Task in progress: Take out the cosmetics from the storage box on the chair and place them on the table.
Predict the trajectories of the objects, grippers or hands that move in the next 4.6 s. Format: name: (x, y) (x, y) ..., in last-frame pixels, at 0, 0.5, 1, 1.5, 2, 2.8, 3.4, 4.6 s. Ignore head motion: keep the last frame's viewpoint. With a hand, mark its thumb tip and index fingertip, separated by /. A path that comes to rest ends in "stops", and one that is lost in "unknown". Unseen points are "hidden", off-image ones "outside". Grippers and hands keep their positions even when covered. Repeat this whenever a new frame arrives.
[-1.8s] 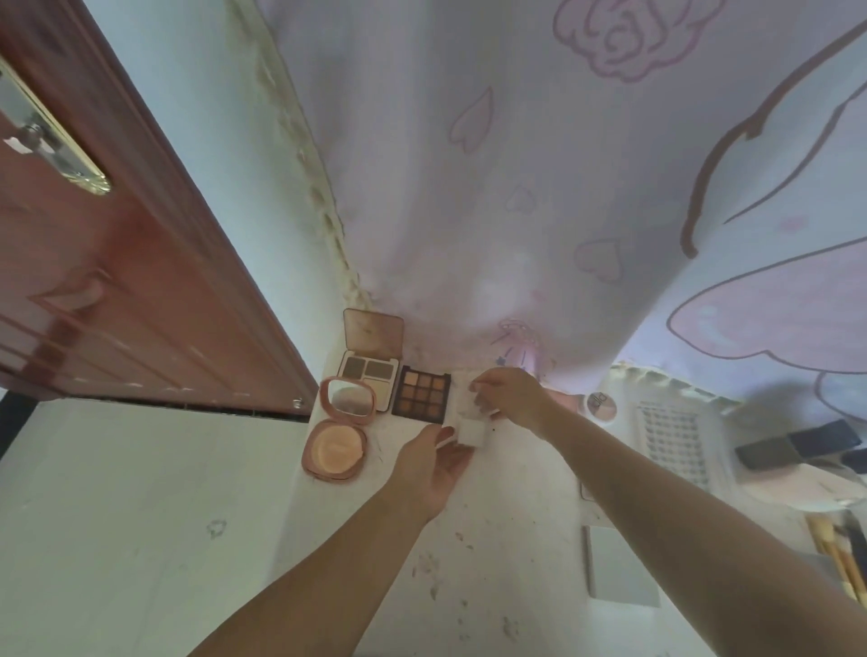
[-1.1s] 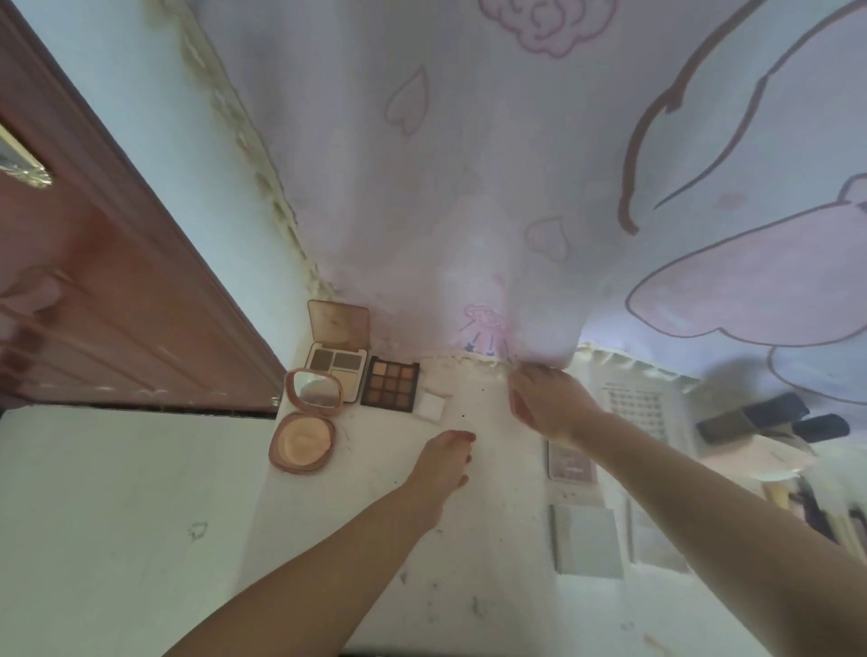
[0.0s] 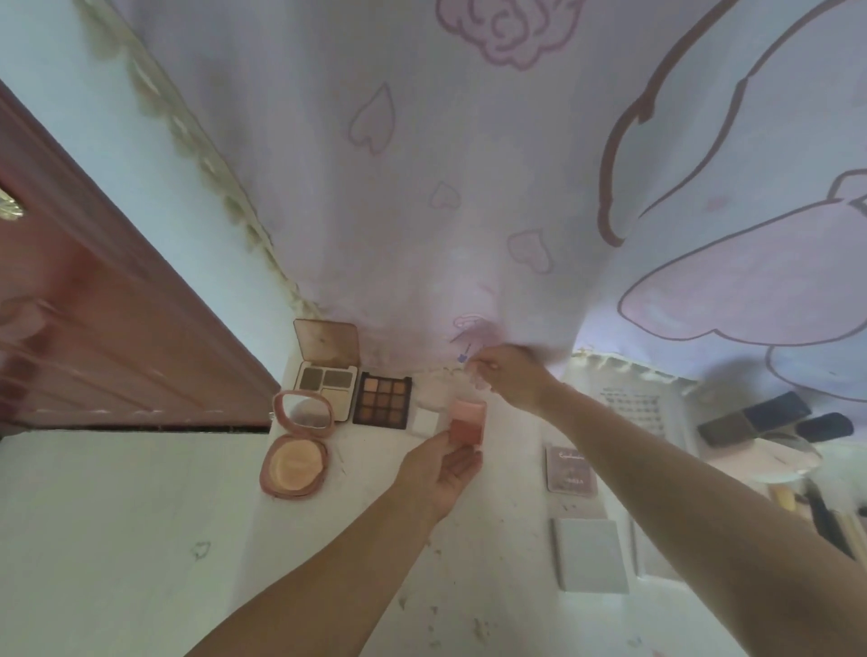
round three-shade concealer pot: (564, 397) (564, 397) (553, 398) (501, 482) (478, 490) (502, 412) stops
round clear lid with black logo: (564, 393) (564, 393) (553, 393) (513, 482) (550, 474) (532, 399) stops
four-shade red-brown eyeshadow palette: (570, 471) (570, 471) (570, 471) (570, 471) (570, 471) (570, 471) (523, 474) (282, 555)
left hand: (461, 440)/(470, 440) (453, 438)/(457, 432) (508, 452)/(511, 446) (525, 494)/(519, 467) (501, 500)/(497, 478) (499, 431)/(493, 391) (524, 454)/(539, 469) (243, 556)/(268, 541)
right hand: (479, 363)/(469, 374) (470, 374)/(465, 357) (543, 406)/(551, 380) (499, 468)/(500, 480) (527, 495)/(515, 447) (518, 405)/(532, 371) (522, 491)/(526, 457) (275, 482)/(291, 498)

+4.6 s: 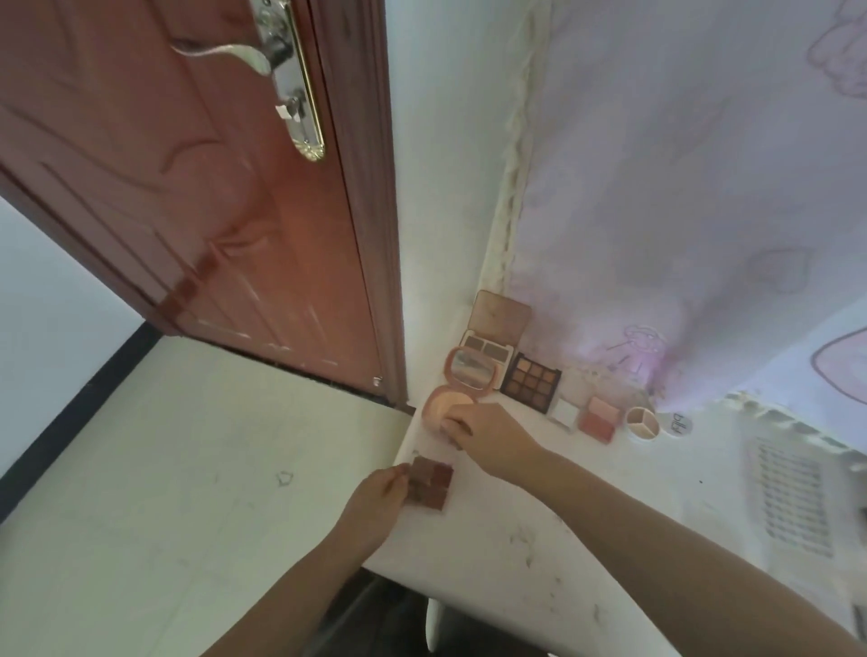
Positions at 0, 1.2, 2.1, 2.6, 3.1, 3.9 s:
square silver highlighter compact: hidden (704, 582) (581, 459) (583, 468) (545, 474) (509, 442)
left hand: (402, 471)/(416, 468) (670, 571)/(689, 595) (564, 430)/(593, 452) (571, 438)/(605, 450) (528, 453)/(564, 478) (509, 456)/(518, 468)
right hand: (446, 417)/(453, 436) (700, 591)/(691, 545) (569, 486)/(574, 442) (554, 468)/(567, 434) (582, 419)/(587, 434) (560, 401)/(559, 380)

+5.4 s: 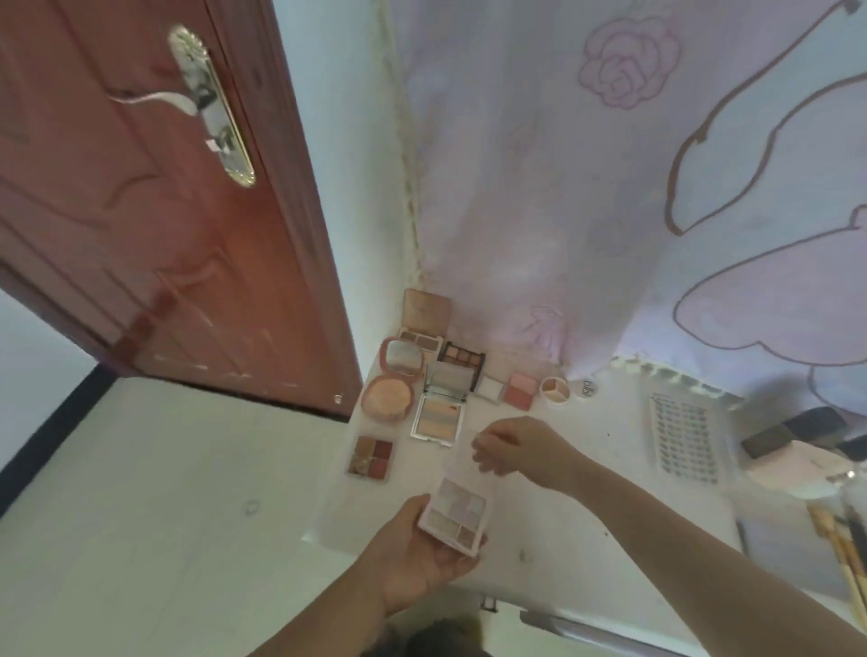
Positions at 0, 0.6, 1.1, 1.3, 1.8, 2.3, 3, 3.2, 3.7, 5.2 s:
white nine-shade glitter palette: (454, 515) (401, 512) stops
rectangular mirrored powder compact: (790, 555) (790, 555) (790, 555) (790, 555) (747, 540) (647, 497) (617, 482) (617, 491) (584, 490) (506, 448)
false eyelash tray: (683, 438) (683, 438) (683, 438) (683, 438) (683, 438) (683, 438) (683, 438) (683, 438) (683, 438) (672, 420)
clear plastic eyelash tray cover: (683, 438) (683, 438) (683, 438) (683, 438) (683, 438) (683, 438) (683, 438) (683, 438) (683, 438) (670, 420)
left hand: (444, 501)/(476, 514) (388, 521)/(397, 519) (508, 512)/(515, 517) (615, 515)/(626, 521) (740, 528)/(762, 527) (624, 444)/(675, 476) (629, 459)/(636, 442) (628, 471)/(634, 447) (562, 481)/(576, 464) (683, 455)/(631, 417)
right hand: (478, 439)/(474, 450) (423, 429)/(434, 449) (542, 444)/(537, 450) (672, 496)/(656, 490) (758, 544)/(752, 526) (670, 528)/(634, 454) (617, 481)/(618, 464) (618, 492)/(614, 467) (634, 445)/(616, 452) (709, 437)/(701, 425)

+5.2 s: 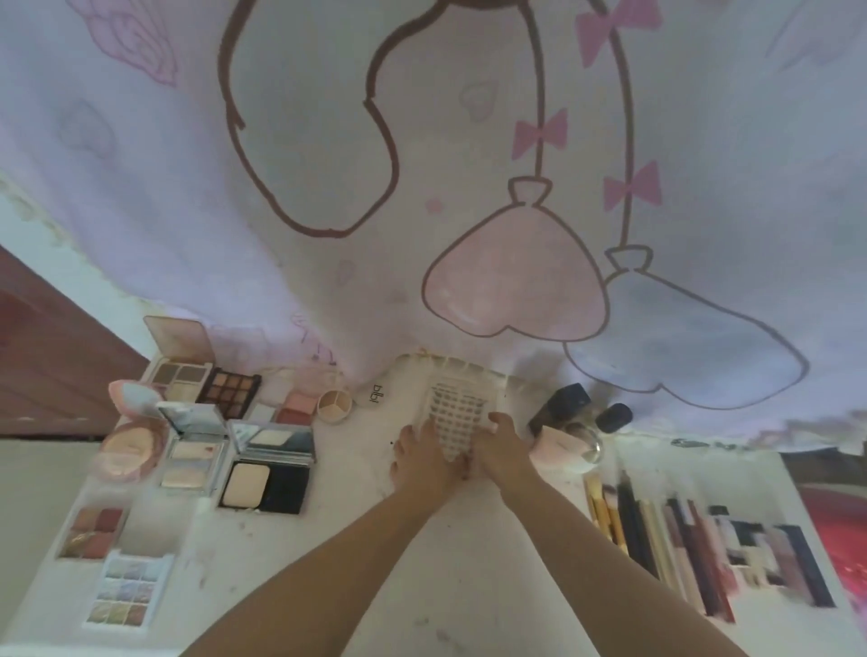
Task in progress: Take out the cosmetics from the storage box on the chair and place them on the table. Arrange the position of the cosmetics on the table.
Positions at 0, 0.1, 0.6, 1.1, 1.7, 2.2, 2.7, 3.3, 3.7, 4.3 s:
false eyelash tray: (454, 416) (446, 425) (393, 514) (335, 584) (269, 607) (278, 594) stops
clear plastic eyelash tray cover: (454, 416) (446, 425) (389, 508) (218, 595) (102, 628) (123, 603) (130, 599) stops
peach cosmetic tube: (558, 451) (558, 451) (558, 451) (558, 451) (558, 451) (558, 451) (552, 448) (498, 473) (432, 533) (355, 509)
small peach tube cap: hidden hidden hidden hidden hidden hidden hidden (497, 446) (462, 507) (428, 486)
left hand: (466, 452)/(425, 417) (475, 466)/(415, 417) (399, 532)/(391, 486) (185, 603)/(225, 571) (101, 640)/(129, 613) (119, 598)/(114, 576) (460, 471)/(463, 442) (505, 463)/(518, 463) (455, 521)/(449, 538) (346, 499)/(347, 483)
right hand: (486, 429)/(489, 414) (483, 437)/(479, 424) (382, 504)/(387, 467) (381, 564)/(363, 550) (319, 593)/(323, 562) (346, 569)/(359, 539) (571, 436)/(559, 423) (528, 491)/(529, 493) (443, 474)/(459, 503) (431, 475)/(425, 464)

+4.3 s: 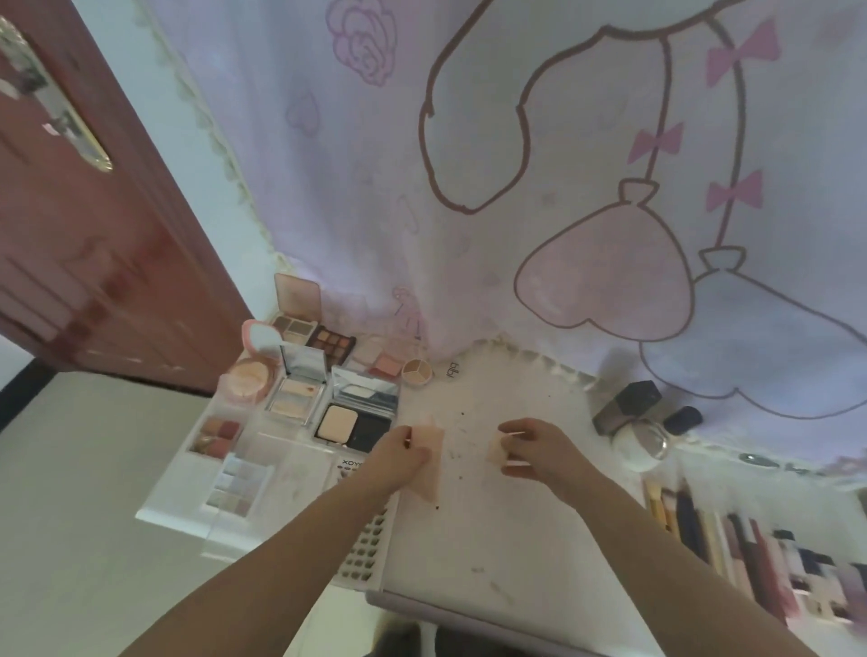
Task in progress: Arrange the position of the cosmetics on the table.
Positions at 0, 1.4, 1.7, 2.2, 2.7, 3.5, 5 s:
peach cosmetic tube: (425, 463) (418, 420) stops
small peach tube cap: (499, 448) (458, 406) stops
dark square foundation pump bottle: (611, 416) (589, 395) (515, 419) (462, 399) (483, 359) stops
black square bottle cap: (638, 398) (613, 374) (558, 417) (556, 397) (520, 372) stops
white oval bottle: (637, 446) (637, 446) (637, 446) (637, 446) (637, 446) hidden (449, 479)
shiny silver bottle cap: (653, 439) (653, 439) (653, 439) (653, 439) (653, 439) hidden (480, 478)
left hand: (423, 448)/(423, 438) (607, 401)/(601, 391) (537, 434)/(523, 425) (473, 402)/(471, 392) (494, 364)/(485, 352) (612, 461)/(606, 428) (465, 501)/(462, 485)
right hand: (501, 441)/(496, 433) (595, 362)/(615, 380) (532, 397)/(565, 427) (544, 397)/(543, 392) (517, 383)/(523, 373) (651, 442)/(645, 419) (469, 464)/(476, 481)

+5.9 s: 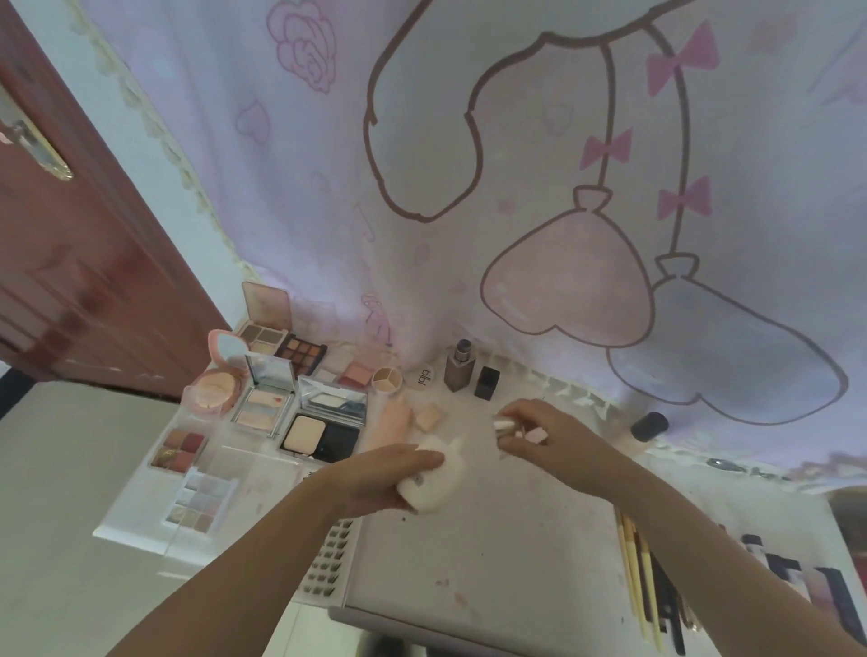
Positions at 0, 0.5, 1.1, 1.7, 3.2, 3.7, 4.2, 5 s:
white oval bottle: (432, 475) (449, 409) (443, 403) stops
shiny silver bottle cap: (516, 429) (484, 432) (476, 421) (476, 421) hidden hidden hidden hidden
beige foundation bottle: (627, 442) (627, 442) (614, 444) (600, 448) (461, 518) (452, 503) (444, 503) (436, 486)
black round cap with applicator wand: (649, 427) (649, 427) (649, 427) (633, 425) (560, 489) (568, 476) (567, 460) (584, 441)
left hand: (445, 458)/(453, 467) (456, 416)/(444, 401) (545, 461)/(544, 444) (623, 453)/(615, 445) (486, 538)/(478, 520) (474, 518)/(472, 506) (463, 521)/(466, 499) (453, 501)/(457, 484)
right hand: (497, 441)/(496, 432) (484, 423)/(484, 426) (593, 398)/(580, 400) (616, 408)/(632, 427) (551, 493)/(534, 484) (561, 474)/(548, 471) (561, 461)/(546, 456) (577, 441)/(562, 436)

